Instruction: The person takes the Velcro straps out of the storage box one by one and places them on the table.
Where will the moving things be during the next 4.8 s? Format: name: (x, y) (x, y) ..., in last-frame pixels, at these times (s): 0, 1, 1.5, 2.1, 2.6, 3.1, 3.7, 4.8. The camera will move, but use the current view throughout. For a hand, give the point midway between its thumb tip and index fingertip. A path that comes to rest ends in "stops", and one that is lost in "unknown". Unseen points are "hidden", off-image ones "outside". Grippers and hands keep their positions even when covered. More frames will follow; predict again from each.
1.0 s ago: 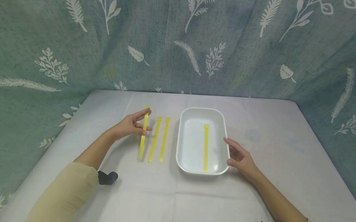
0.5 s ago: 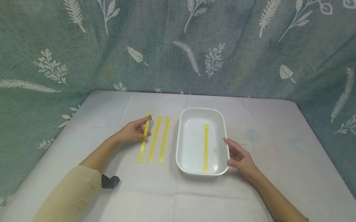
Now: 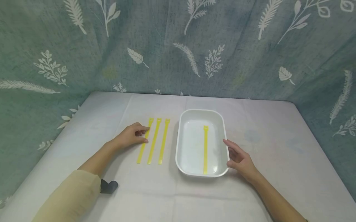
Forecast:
yellow Velcro strap: (206, 150) (206, 150) (206, 150) (206, 150) (206, 150) (206, 150) (206, 150) (207, 140)
left hand: (143, 134) (144, 133) (155, 123) (173, 122) (195, 118) (201, 128) (200, 133) (206, 122)

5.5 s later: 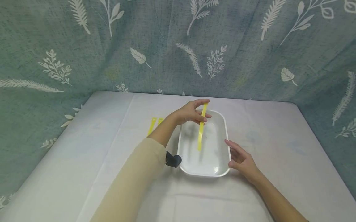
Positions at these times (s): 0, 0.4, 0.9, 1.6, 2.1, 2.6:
yellow Velcro strap: (201, 126) (192, 121) (176, 121) (145, 134) (135, 141) (138, 138)
left hand: (202, 111) (192, 105) (177, 105) (146, 118) (135, 127) (138, 126)

